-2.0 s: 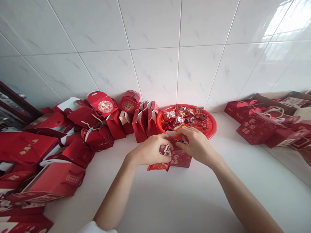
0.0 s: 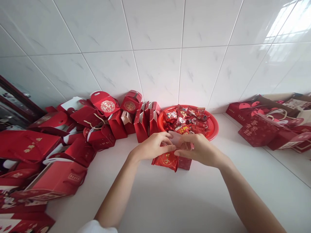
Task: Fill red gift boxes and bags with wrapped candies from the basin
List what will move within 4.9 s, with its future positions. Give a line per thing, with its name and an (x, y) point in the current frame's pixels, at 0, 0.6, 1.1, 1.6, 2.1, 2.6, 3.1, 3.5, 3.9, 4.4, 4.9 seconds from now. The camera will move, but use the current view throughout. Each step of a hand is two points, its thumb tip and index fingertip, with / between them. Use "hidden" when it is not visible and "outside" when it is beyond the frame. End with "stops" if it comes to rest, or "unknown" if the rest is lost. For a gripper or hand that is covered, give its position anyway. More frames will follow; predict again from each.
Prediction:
dark red gift bag with gold characters: (184, 162) (184, 162) (178, 158) (178, 159) (177, 160) (178, 157) (178, 156) (179, 154) (180, 148) (181, 149) (184, 149)
large orange-red snack packet: (166, 161) (166, 160) (187, 140) (179, 137) (177, 145) hidden hidden hidden hidden hidden hidden
left hand: (178, 148)/(176, 151) (180, 145)/(177, 152) (175, 135)/(171, 147) (175, 150)/(173, 133) (175, 150)/(175, 130) (176, 150)/(176, 131) (174, 149)/(179, 127) (173, 145)/(175, 138) (170, 128)/(170, 123) (169, 130)/(173, 128) (173, 131)/(173, 126)
right hand: (175, 151)/(176, 151) (173, 150)/(173, 152) (189, 139)/(194, 142) (185, 138)/(187, 142) (185, 146)/(186, 151) (183, 142)/(181, 149) (186, 151)/(183, 137) (188, 142)/(189, 147) (188, 131)/(183, 125) (186, 126)/(183, 130) (188, 127)/(188, 131)

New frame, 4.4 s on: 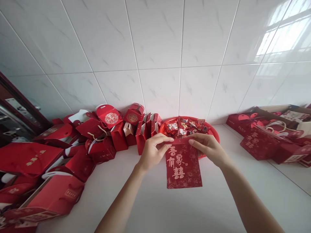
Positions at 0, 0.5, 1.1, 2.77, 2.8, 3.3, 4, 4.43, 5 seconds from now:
dark red gift bag with gold characters: (183, 163) (186, 163) (186, 161) (281, 157) (282, 157) (280, 157) stops
red gift box with oval window: (155, 125) (155, 125) (155, 125) (155, 125) (155, 125) (155, 125) (155, 125) (156, 137) (152, 157)
left hand: (171, 142)/(174, 141) (174, 144)/(175, 139) (176, 144)/(175, 148) outside outside outside (170, 148)/(166, 154) (155, 129)/(155, 127) (146, 133)/(148, 129)
right hand: (188, 139)/(184, 143) (189, 140)/(189, 143) (193, 142)/(191, 146) (303, 156)/(302, 155) (303, 156)/(302, 155) unknown

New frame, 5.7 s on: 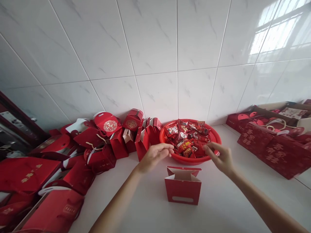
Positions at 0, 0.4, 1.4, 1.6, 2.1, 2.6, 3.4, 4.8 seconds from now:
handful of red patterned candy packets: hidden hidden hidden hidden hidden hidden (187, 136) (186, 127)
left hand: (170, 151)/(175, 148) (173, 144)/(176, 144) unknown
right hand: (203, 146)/(204, 154) (182, 148)/(179, 141) (193, 128)/(193, 128) (196, 126)/(194, 126) (193, 127)/(191, 128) (184, 135)/(183, 129) (192, 139)/(185, 136) (191, 129)/(187, 127)

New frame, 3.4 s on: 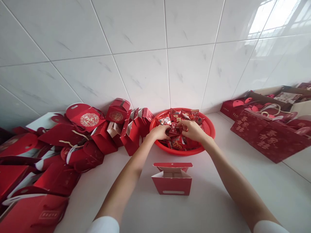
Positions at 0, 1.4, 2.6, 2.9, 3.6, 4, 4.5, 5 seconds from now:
handful of red patterned candy packets: (179, 127) (178, 118) (190, 115) (190, 115) (196, 114) (196, 114) (196, 113) (188, 118)
left hand: (169, 139)/(171, 129) (174, 119)/(175, 124) (174, 152)/(179, 141) (176, 150)/(177, 142) (178, 150)/(172, 144) (182, 134)/(173, 138) (177, 121)/(178, 116) (177, 116)/(177, 113)
right hand: (184, 130)/(177, 127) (182, 120)/(179, 118) (190, 111)/(188, 107) (190, 110)/(189, 106) (198, 108)/(198, 111) (198, 107)/(198, 110) (199, 106)/(199, 110) (189, 111)/(186, 114)

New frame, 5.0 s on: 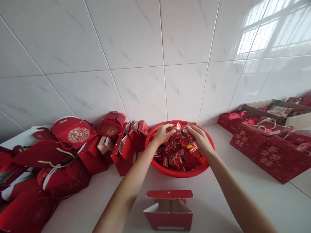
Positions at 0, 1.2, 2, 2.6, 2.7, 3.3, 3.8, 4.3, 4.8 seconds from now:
handful of red patterned candy packets: (186, 134) (197, 130) (197, 129) (196, 132) (195, 133) (207, 141) (199, 158) (187, 173) (183, 173)
small dark red wrapped candy: hidden hidden hidden (170, 143) (171, 146) (170, 160) (171, 162) (170, 172) hidden
left hand: (175, 131)/(175, 127) (168, 136)/(174, 137) (161, 152)/(163, 151) (171, 140)/(175, 144) (172, 141)/(175, 144) (168, 158)/(170, 153) (169, 169)/(168, 151) (168, 180)/(170, 165) (166, 181)/(162, 158)
right hand: (187, 126)/(184, 129) (197, 123)/(200, 124) (197, 124)/(199, 124) (195, 125)/(196, 125) (195, 126)/(195, 126) (209, 133)/(202, 127) (196, 149)/(189, 141) (187, 166)/(178, 152) (187, 168)/(178, 152)

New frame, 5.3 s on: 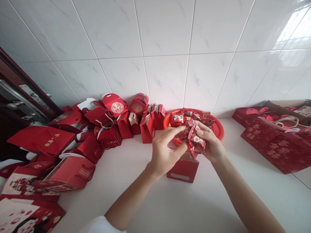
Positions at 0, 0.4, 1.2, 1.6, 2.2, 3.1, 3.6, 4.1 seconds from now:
handful of red patterned candy packets: (193, 137) (191, 138) (195, 135) (207, 130) (203, 132) (204, 146) (211, 144) (205, 138)
small dark red wrapped candy: hidden hidden (184, 132) (181, 128) (183, 130) (182, 131) (180, 152) hidden
left hand: (185, 139)/(188, 129) (182, 140)/(187, 133) (186, 136)/(188, 130) (179, 127)/(177, 124) (179, 129)/(177, 123) (176, 130)/(180, 128) (177, 148)/(184, 152) (179, 147)/(182, 150)
right hand: (195, 130)/(190, 125) (193, 134)/(187, 127) (197, 130)/(192, 123) (207, 122)/(201, 117) (205, 124)/(195, 118) (204, 149)/(192, 133) (209, 146)/(200, 134) (202, 137)/(197, 126)

